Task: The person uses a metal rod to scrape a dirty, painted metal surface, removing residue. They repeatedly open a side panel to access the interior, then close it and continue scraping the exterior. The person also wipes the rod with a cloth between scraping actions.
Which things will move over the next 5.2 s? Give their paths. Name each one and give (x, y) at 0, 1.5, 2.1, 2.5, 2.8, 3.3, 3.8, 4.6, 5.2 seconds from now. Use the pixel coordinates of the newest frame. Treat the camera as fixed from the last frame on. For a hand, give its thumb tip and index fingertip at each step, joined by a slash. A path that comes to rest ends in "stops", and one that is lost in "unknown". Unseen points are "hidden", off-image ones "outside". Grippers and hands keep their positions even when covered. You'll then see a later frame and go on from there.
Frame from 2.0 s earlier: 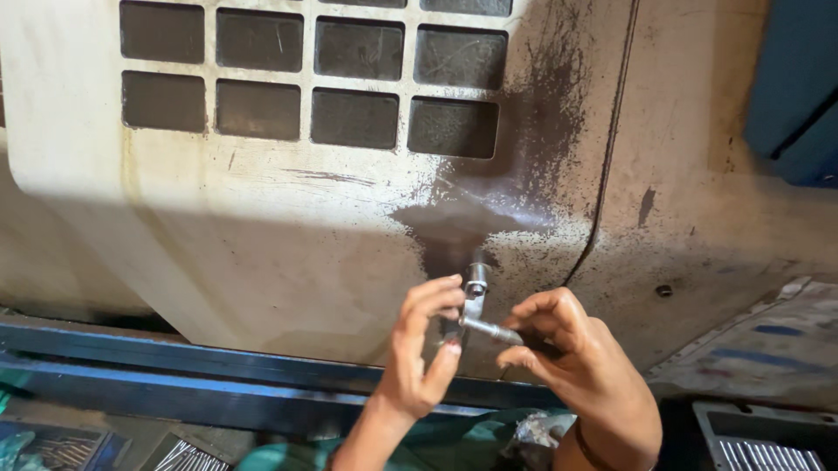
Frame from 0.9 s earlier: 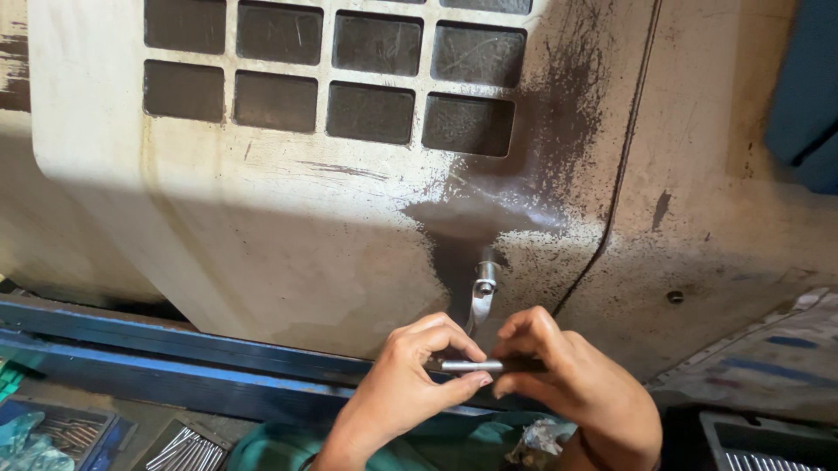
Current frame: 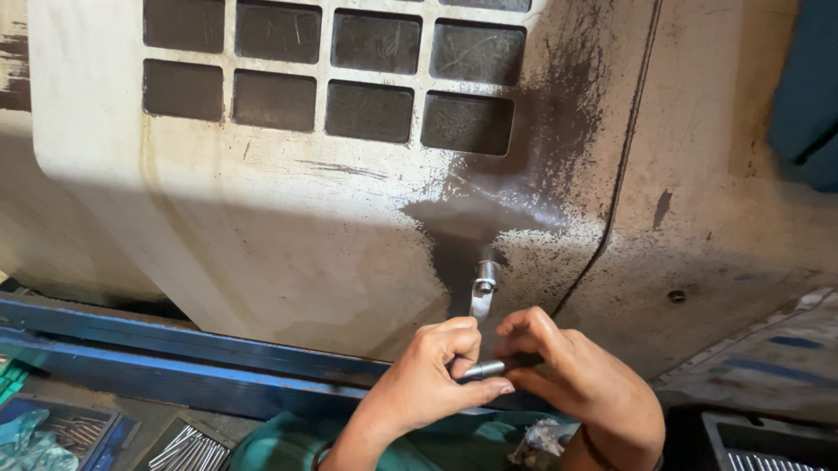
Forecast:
steel rod with shiny machined end: (501, 366) (522, 375) (522, 330) (504, 360) (510, 391) (510, 400) (502, 352) (506, 332) (483, 377)
left hand: (505, 389)/(448, 370) (492, 394)/(484, 371) (416, 336)/(414, 320) (502, 385)/(490, 358) (517, 415)/(502, 390) (515, 425)/(504, 398) (478, 378)/(471, 349) (446, 352)/(428, 309) (476, 384)/(472, 365)
right hand: (508, 379)/(505, 333) (530, 393)/(511, 360) (535, 350)/(512, 308) (499, 374)/(496, 354) (506, 400)/(490, 381) (505, 402)/(486, 382) (517, 364)/(496, 337) (493, 352)/(493, 309) (489, 389)/(474, 374)

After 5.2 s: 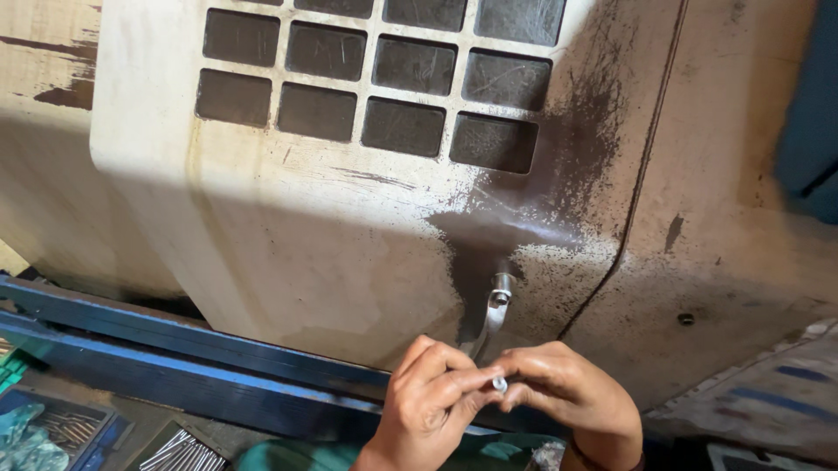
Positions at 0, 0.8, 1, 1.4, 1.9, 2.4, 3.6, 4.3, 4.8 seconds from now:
steel rod with shiny machined end: (501, 383) (513, 418) (520, 407) (654, 469) outside outside outside outside outside
steel caliper: hidden hidden hidden outside outside outside outside outside (656, 470)
left hand: (495, 390)/(494, 369) (492, 417)/(508, 402) (505, 408)/(520, 394) outside/(654, 453) outside/(677, 467) (673, 468)/(667, 457) (680, 443)/(677, 469) (666, 440)/(674, 462) (661, 455)/(650, 435)
right hand: (506, 397)/(492, 382) (502, 413)/(491, 405) (530, 410)/(515, 399) outside/(639, 470) outside outside outside outside outside

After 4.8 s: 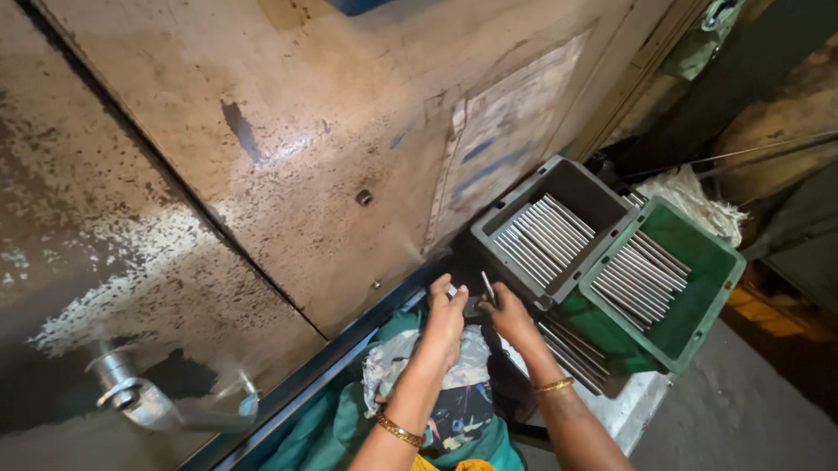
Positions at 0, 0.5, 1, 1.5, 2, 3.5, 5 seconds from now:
steel rod with shiny machined end: (491, 292) (491, 304) (546, 215) (565, 226) (567, 233) hidden hidden
dark floral patterned cloth: (443, 390) (443, 390) (443, 390) (443, 390) (443, 390) (457, 339) (442, 376)
left hand: (462, 289)/(449, 277) (486, 299)/(480, 284) (528, 300)/(533, 262) (539, 297)/(529, 265) (534, 297)/(529, 269) (423, 366)/(420, 337) (471, 400)/(459, 356)
right hand: (481, 305)/(488, 298) (484, 310)/(490, 301) (546, 223)/(539, 217) (569, 217)/(561, 212) (566, 230)/(557, 224) (484, 331)/(425, 306) (492, 372)/(474, 320)

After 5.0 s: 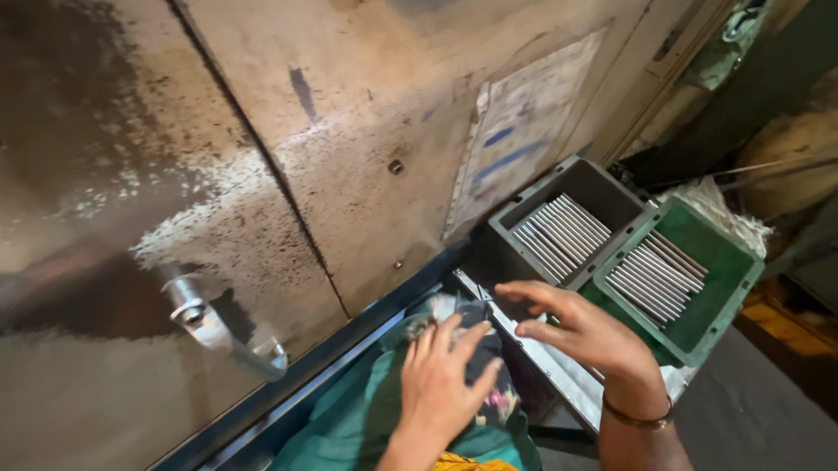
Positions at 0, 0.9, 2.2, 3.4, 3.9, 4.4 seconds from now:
dark floral patterned cloth: (465, 353) (422, 343) stops
dull dark steel rod: hidden hidden (569, 324) (299, 337) (275, 291) (299, 241)
left hand: (494, 365)/(483, 325) (539, 368)/(539, 326) (548, 345)/(546, 305) (259, 368)/(203, 360) (235, 328)/(208, 277) (236, 324)/(233, 274)
right hand: (514, 336)/(497, 291) (549, 343)/(540, 302) (576, 290)/(570, 275) (227, 370)/(195, 232) (221, 298)/(229, 241) (256, 240)/(265, 206)

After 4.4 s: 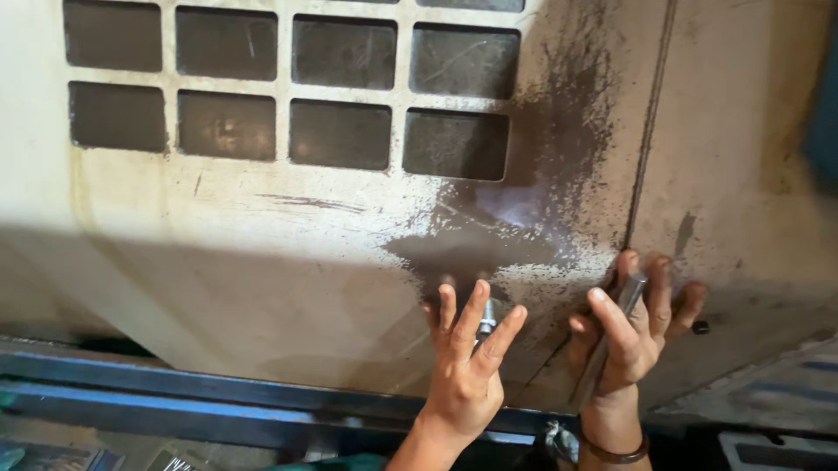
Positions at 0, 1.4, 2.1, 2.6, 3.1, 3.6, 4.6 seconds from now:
dull dark steel rod: (608, 340) (609, 358) stops
right hand: (576, 316)/(596, 294) (581, 326)/(593, 307) stops

